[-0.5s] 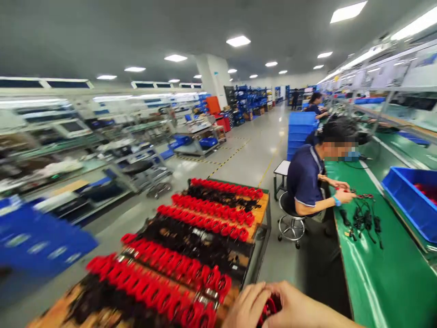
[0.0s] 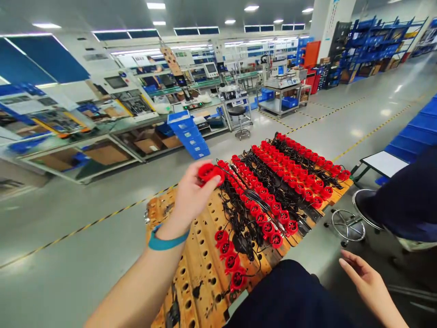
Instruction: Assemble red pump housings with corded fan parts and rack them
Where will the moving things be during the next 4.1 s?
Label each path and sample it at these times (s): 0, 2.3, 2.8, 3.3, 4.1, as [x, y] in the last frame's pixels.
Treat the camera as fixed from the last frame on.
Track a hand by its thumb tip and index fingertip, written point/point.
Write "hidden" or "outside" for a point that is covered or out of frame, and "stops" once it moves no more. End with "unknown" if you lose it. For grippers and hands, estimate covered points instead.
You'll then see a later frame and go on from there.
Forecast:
red pump housing with cord: hidden outside outside [398, 318] [197, 166]
right hand: [343, 261]/[340, 253] outside outside outside/[378, 272] [348, 280]/[343, 272]

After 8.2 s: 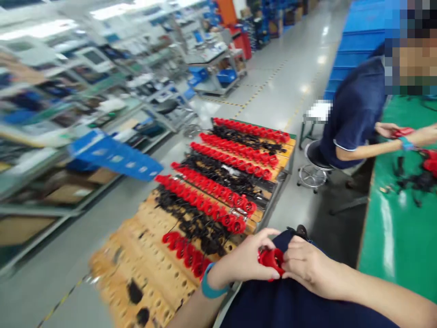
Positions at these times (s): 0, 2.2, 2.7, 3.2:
red pump housing with cord: outside outside outside [382, 265]
right hand: [282, 275]/[283, 278] [376, 281]/[385, 277] outside [380, 269]/[377, 262]

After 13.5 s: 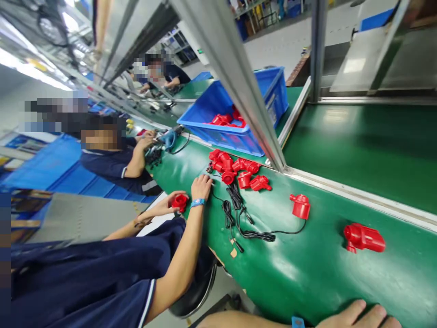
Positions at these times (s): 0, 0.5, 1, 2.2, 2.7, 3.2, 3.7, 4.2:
red pump housing: hidden hidden hidden hidden [254, 176] [269, 213] [327, 253] outside
red pump housing: hidden hidden hidden hidden hidden [279, 214] [315, 244] [319, 256]
round fan part with black cord: hidden hidden hidden [247, 232] [270, 257] [301, 293] [395, 322] outside
round fan part with black cord: hidden hidden hidden [251, 224] [274, 254] [316, 308] [393, 326] outside
left hand: [223, 186]/[229, 188] outside [258, 212]/[250, 202] [284, 231]/[276, 217] [268, 181]/[252, 176] [285, 224]/[274, 209] [340, 263]/[319, 241] outside/[347, 309]

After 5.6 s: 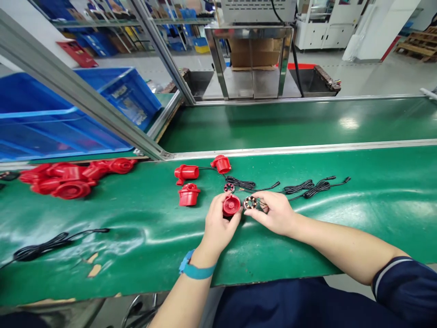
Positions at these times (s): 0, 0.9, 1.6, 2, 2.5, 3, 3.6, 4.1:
red pump housing: [231, 206] [240, 213] [238, 209] [240, 209] [244, 206] [246, 206] [243, 211] [243, 208]
round fan part with black cord: [251, 203] [244, 213] [237, 209] [240, 209] [244, 207] [246, 206] [244, 212] [243, 208]
left hand: [239, 208]/[232, 193] [243, 212]/[241, 203] [247, 213]/[240, 199] [242, 211]/[240, 201] [234, 238]/[226, 195] [258, 224]/[237, 193] [250, 217]/[244, 200] [249, 216]/[242, 199]
right hand: [244, 213]/[249, 198] [240, 220]/[244, 212] [243, 219]/[239, 208] [238, 221]/[240, 210] [243, 214]/[242, 210] [243, 212]/[243, 208] [238, 227]/[242, 211] [236, 238]/[238, 210]

